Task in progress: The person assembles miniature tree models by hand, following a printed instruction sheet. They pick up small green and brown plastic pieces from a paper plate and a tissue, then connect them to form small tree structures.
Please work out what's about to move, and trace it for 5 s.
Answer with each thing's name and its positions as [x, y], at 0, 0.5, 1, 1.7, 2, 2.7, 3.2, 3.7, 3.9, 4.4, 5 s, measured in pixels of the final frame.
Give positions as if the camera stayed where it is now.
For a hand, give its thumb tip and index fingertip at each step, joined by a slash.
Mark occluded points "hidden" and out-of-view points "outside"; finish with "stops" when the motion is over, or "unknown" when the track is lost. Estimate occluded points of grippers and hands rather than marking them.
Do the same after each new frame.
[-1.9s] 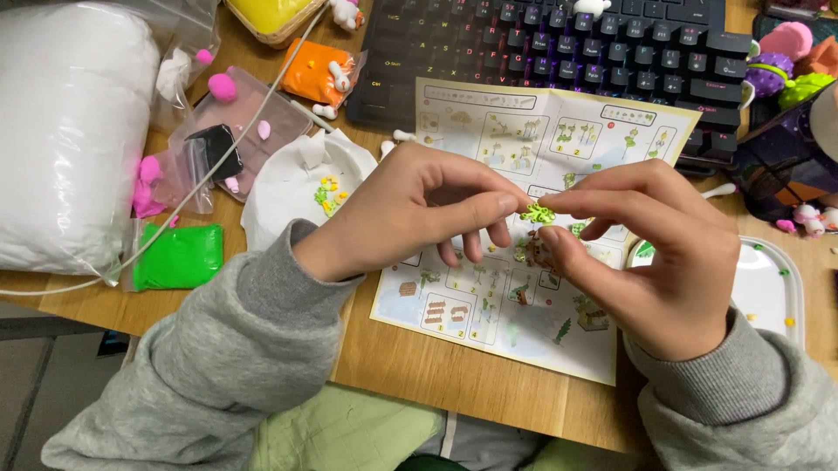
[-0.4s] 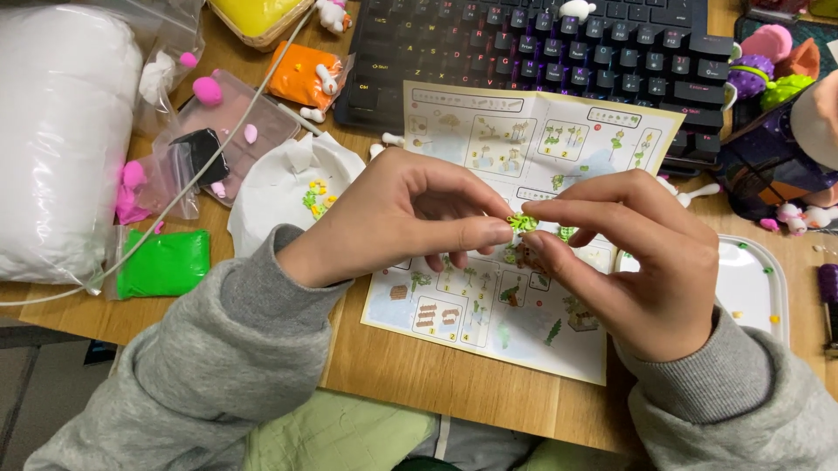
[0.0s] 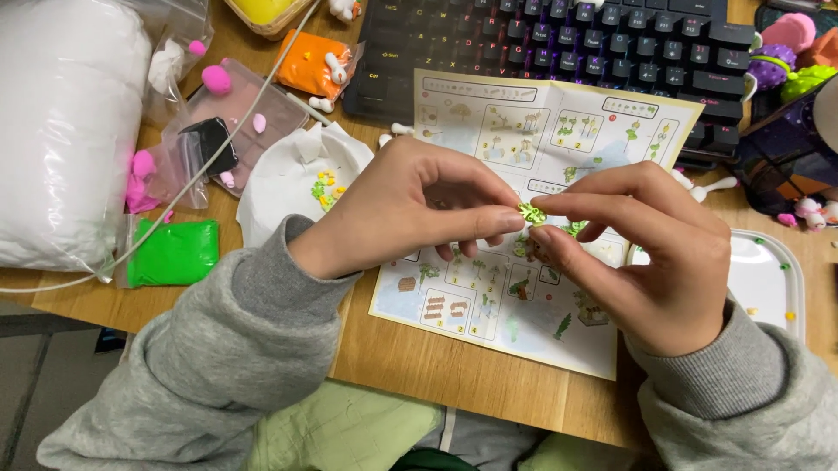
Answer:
light green miniature tree assembly: [532, 213] [530, 216] [531, 219] [534, 219] [530, 214] [501, 160] [506, 141] [492, 140] [486, 140] [483, 136] [501, 151]
left hand: [519, 226]/[523, 225] [515, 225]/[523, 228] [516, 230]/[524, 225] [518, 223]/[542, 206] [514, 211]/[536, 204] [490, 170]/[497, 150] [487, 150]/[503, 128] [480, 150]/[476, 143] [477, 153]/[466, 148] [476, 144]/[467, 130] [488, 154]/[496, 145]
right hand: [537, 229]/[543, 199] [535, 233]/[543, 201] [534, 234]/[545, 205] [536, 236]/[548, 210] [536, 237]/[544, 203] [578, 230]/[570, 209] [564, 258]/[557, 245] [622, 232]/[606, 219] [610, 235]/[598, 219] [583, 257]/[571, 238] [576, 254]/[566, 244]

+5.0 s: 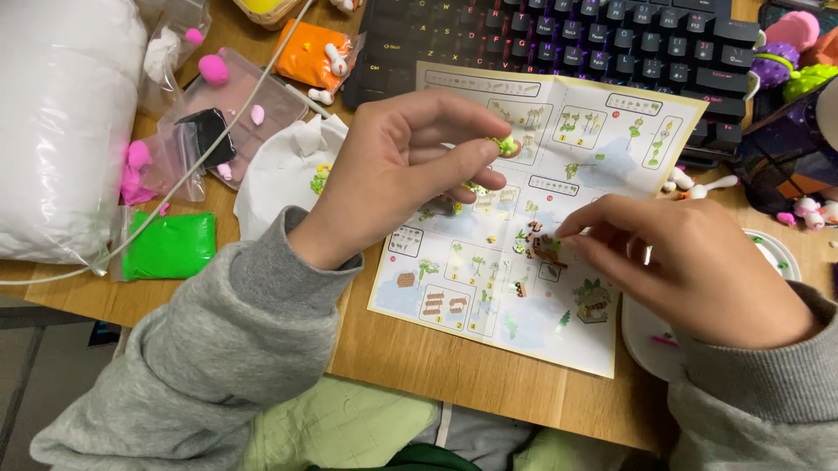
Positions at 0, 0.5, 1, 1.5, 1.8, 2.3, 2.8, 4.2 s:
light green miniature tree assembly: [507, 145] [502, 141] [500, 135] [458, 75] [461, 83] [459, 81] [447, 72] [467, 83]
small green leaf piece: hidden hidden hidden [611, 178] [612, 176] [614, 175] [683, 177] hidden
left hand: [494, 147]/[501, 139] [488, 148]/[496, 139] [488, 140]/[502, 128] [440, 82]/[457, 52] [443, 85]/[461, 64] [442, 84]/[459, 58] [436, 81]/[441, 54] [431, 118]/[438, 93]
right hand: [578, 250]/[568, 240] [579, 242]/[572, 235] [587, 210]/[588, 204] [619, 186]/[615, 170] [624, 182]/[615, 171] [630, 177]/[617, 167] [677, 194]/[660, 170] [663, 230]/[645, 211]

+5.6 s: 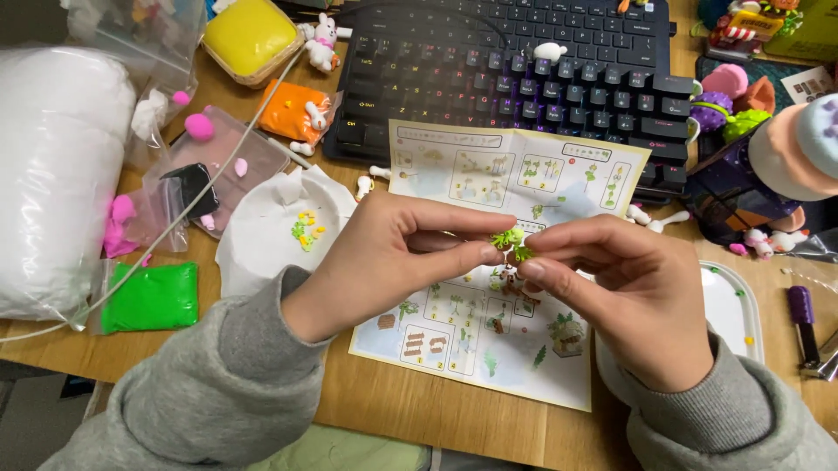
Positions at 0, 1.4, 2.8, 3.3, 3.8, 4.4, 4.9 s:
light green miniature tree assembly: [507, 239] [513, 237] hidden hidden [422, 132] [514, 214] [525, 229]
small green leaf piece: [521, 253] [522, 246] hidden hidden [684, 207] [531, 246] [527, 241]
left hand: [491, 255]/[512, 221] [503, 255]/[514, 225] [359, 115]/[352, 122] [358, 133]/[352, 128] [408, 142]/[404, 124] [501, 226]/[509, 205] [514, 240]/[512, 220]

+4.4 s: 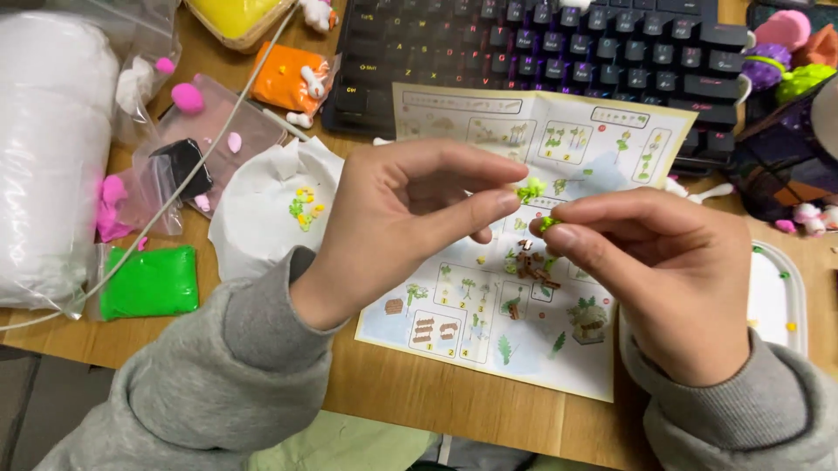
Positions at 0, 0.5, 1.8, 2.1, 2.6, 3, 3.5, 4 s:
light green miniature tree assembly: [530, 190] [541, 205] [551, 210] [553, 213] [551, 194] [541, 193] [524, 187] [461, 125]
small green leaf piece: [547, 224] [544, 219] [545, 220] [550, 223] [552, 207] [548, 212] [530, 206] [468, 152]
left hand: [515, 204]/[524, 179] [530, 219]/[527, 196] [532, 230]/[512, 227] [538, 238]/[519, 226] [533, 214]/[530, 196] [533, 219]/[546, 174] [520, 205]/[535, 175] [457, 141]/[471, 100]
right hand: [552, 238]/[563, 213] [545, 235]/[563, 209] [553, 237]/[575, 215] [554, 239]/[585, 221] [555, 224]/[580, 188] [549, 229]/[578, 189] [545, 236]/[566, 194] [582, 238]/[583, 228]

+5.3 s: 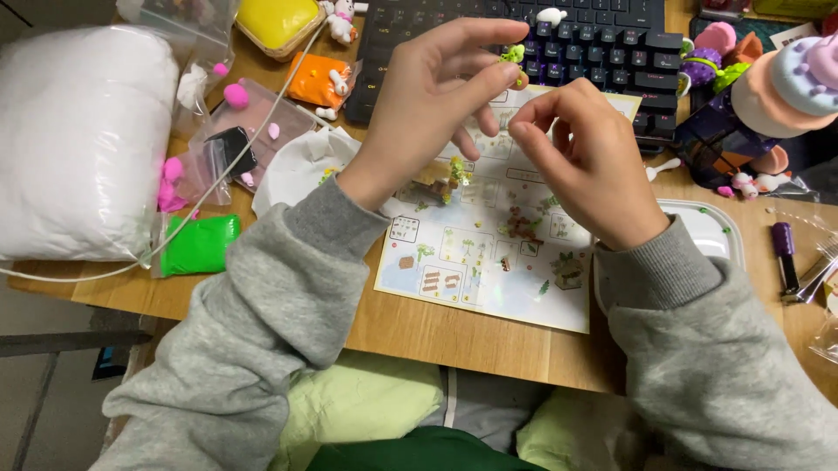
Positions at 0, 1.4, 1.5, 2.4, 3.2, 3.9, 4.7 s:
light green miniature tree assembly: [513, 55] [500, 119] [500, 119] [504, 121] [514, 143] [513, 141] [519, 147]
left hand: [515, 72]/[526, 35] [505, 130]/[503, 113] [507, 130]/[503, 116] [507, 134]/[517, 113] [513, 147]/[524, 125] [504, 146]/[521, 117] [511, 147]/[526, 128]
right hand: [518, 124]/[522, 132] [535, 156]/[533, 156] [534, 156]/[533, 157] [535, 156]/[533, 159] [538, 155]/[533, 159] [542, 155]/[536, 157] [538, 160]/[530, 160]

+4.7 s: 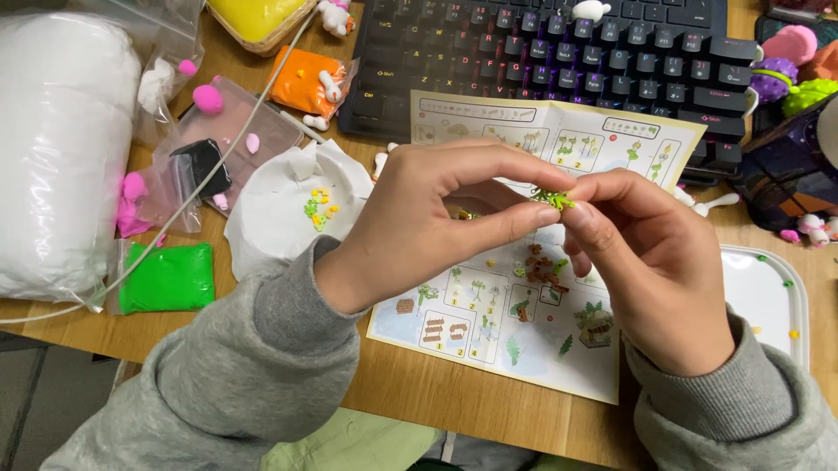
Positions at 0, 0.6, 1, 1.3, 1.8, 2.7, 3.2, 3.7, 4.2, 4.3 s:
light green miniature tree assembly: [554, 199] [550, 203] [554, 206] [559, 207] [554, 227] [560, 229] [560, 229] [566, 221] [556, 223] [558, 223]
tiny yellow-green plastic piece: [570, 204] [565, 210] [566, 211] [566, 215] [559, 233] hidden hidden hidden hidden hidden
left hand: [549, 210]/[569, 185] [546, 218]/[570, 192] [550, 220]/[570, 194] [555, 224]/[566, 200] [545, 251]/[543, 230] [551, 251]/[555, 229] [546, 253]/[546, 228] [551, 245]/[559, 222] [548, 220]/[567, 185] [545, 212]/[565, 184]
right hand: [576, 212]/[563, 206] [572, 218]/[556, 209] [575, 217]/[557, 214] [576, 217]/[568, 218] [576, 227]/[576, 234] [584, 243]/[576, 242] [581, 242]/[574, 244] [587, 223]/[585, 225] [587, 217]/[578, 222] [591, 219]/[581, 227]

